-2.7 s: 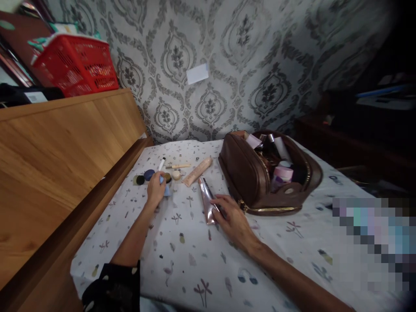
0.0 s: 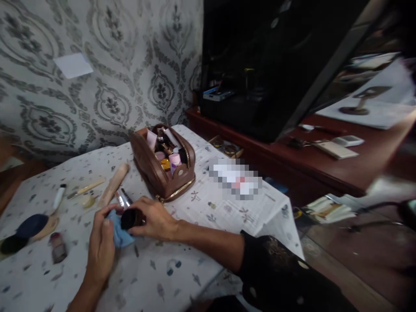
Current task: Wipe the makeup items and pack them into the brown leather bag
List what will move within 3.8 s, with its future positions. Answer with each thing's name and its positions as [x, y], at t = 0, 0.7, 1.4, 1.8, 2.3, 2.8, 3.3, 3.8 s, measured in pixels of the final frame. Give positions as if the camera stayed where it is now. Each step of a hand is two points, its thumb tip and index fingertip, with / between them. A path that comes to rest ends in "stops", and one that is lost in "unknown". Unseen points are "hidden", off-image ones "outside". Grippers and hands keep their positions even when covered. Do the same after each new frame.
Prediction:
blue cleaning cloth: [120, 231] [120, 252] [141, 210] [144, 173] [142, 177] stops
round jar with black lid: [132, 219] [124, 230] [157, 213] [199, 168] [154, 159] [153, 163] hidden hidden
left hand: [111, 217]/[119, 208] [113, 210]/[125, 212] [142, 187]/[147, 178] [150, 175]/[161, 162] [147, 179]/[156, 167] stops
right hand: [126, 235]/[125, 212] [122, 245]/[117, 221] [155, 229]/[150, 205] [199, 179]/[196, 156] [160, 164]/[151, 161] [158, 170]/[151, 167] [161, 168]/[157, 168] [156, 164]/[153, 168]

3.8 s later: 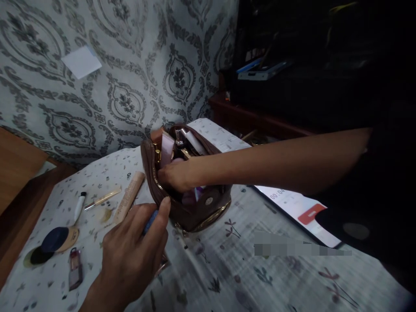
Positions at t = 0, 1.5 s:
right hand: [172, 183]/[168, 187] [201, 201]/[216, 205]

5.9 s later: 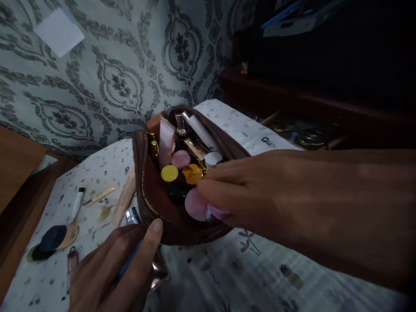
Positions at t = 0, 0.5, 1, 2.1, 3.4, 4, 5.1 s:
blue cleaning cloth: [129, 260] [147, 254] hidden hidden [111, 304] [80, 309] [83, 292]
slim beige concealer tube with silver cap: [100, 196] [100, 196] [100, 196] [77, 200] [124, 248] outside [115, 286]
left hand: [140, 252]/[159, 225] [154, 254]/[168, 221] [98, 259]/[108, 241] [78, 215]/[82, 216] [108, 283]/[109, 265] [66, 279]/[84, 267] [73, 261]/[85, 262]

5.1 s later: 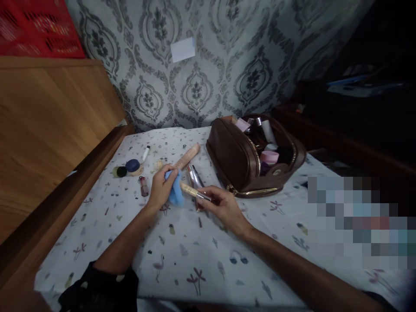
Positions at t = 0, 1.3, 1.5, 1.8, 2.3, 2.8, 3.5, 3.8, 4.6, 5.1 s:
blue cleaning cloth: [175, 189] [172, 195] [173, 196] [174, 196] [176, 195] [177, 195] [177, 196] [180, 194] [246, 156] [232, 163]
slim beige concealer tube with silver cap: [195, 192] [196, 188] [197, 187] [198, 188] [199, 187] [200, 187] [204, 179] [204, 182] outside [276, 127]
left hand: [177, 170]/[177, 176] [186, 179]/[183, 181] [185, 178]/[183, 179] [186, 179]/[184, 181] [186, 177]/[184, 178] [186, 177]/[184, 179] [191, 177]/[184, 170] [188, 173]/[181, 170] [243, 162]/[264, 154] [232, 167]/[248, 161]
right hand: [196, 199]/[196, 193] [206, 192]/[203, 188] [206, 191]/[202, 179] [206, 187]/[209, 190] [206, 188]/[208, 192] [209, 186]/[210, 192] [220, 182]/[219, 182] [221, 183]/[219, 182] outside [274, 126]/[279, 131]

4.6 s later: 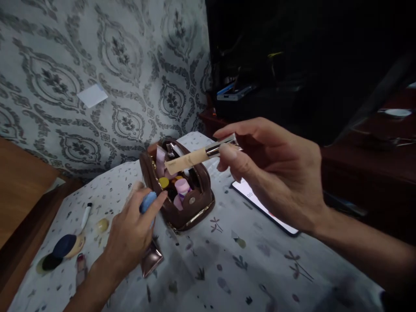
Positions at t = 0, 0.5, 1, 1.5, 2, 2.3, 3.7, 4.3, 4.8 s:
blue cleaning cloth: [148, 204] [143, 213] [145, 210] [146, 209] [147, 209] [140, 228] [155, 221] [158, 225] [143, 263]
slim beige concealer tube with silver cap: [200, 155] [162, 165] [155, 169] [158, 169] [156, 170] [156, 170] [156, 170] [156, 170] hidden
left hand: [148, 211]/[165, 193] [148, 214]/[160, 202] [146, 217]/[161, 197] [146, 216]/[161, 196] [145, 216]/[162, 194] [146, 239]/[153, 216] [152, 224]/[172, 204] [162, 232]/[175, 215] [146, 263]/[156, 248]
right hand: [219, 147]/[214, 141] [160, 166]/[165, 169] [158, 172]/[152, 169] [166, 166]/[161, 166] [167, 167]/[163, 174] [171, 178]/[173, 187] [206, 199]/[183, 204] unknown

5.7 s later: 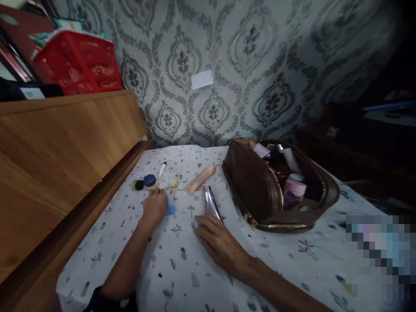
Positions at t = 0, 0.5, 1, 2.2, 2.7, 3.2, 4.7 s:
blue cleaning cloth: [169, 206] [166, 178] [190, 192] [188, 238] [185, 241] [185, 239] [180, 226]
slim white tube with black cap: [162, 169] [177, 173] [197, 179] [208, 218] [208, 220] [208, 218] [197, 214]
left hand: [163, 196]/[164, 195] [168, 170]/[165, 166] [188, 188]/[191, 180] [192, 225]/[194, 226] [191, 226]/[194, 223] [190, 222]/[193, 220] [187, 207]/[185, 208]
right hand: [203, 232]/[192, 232] [205, 233]/[196, 233] [213, 208]/[210, 201] [217, 213]/[215, 214] [217, 213]/[214, 212] [217, 213]/[220, 219] [214, 231]/[214, 216]

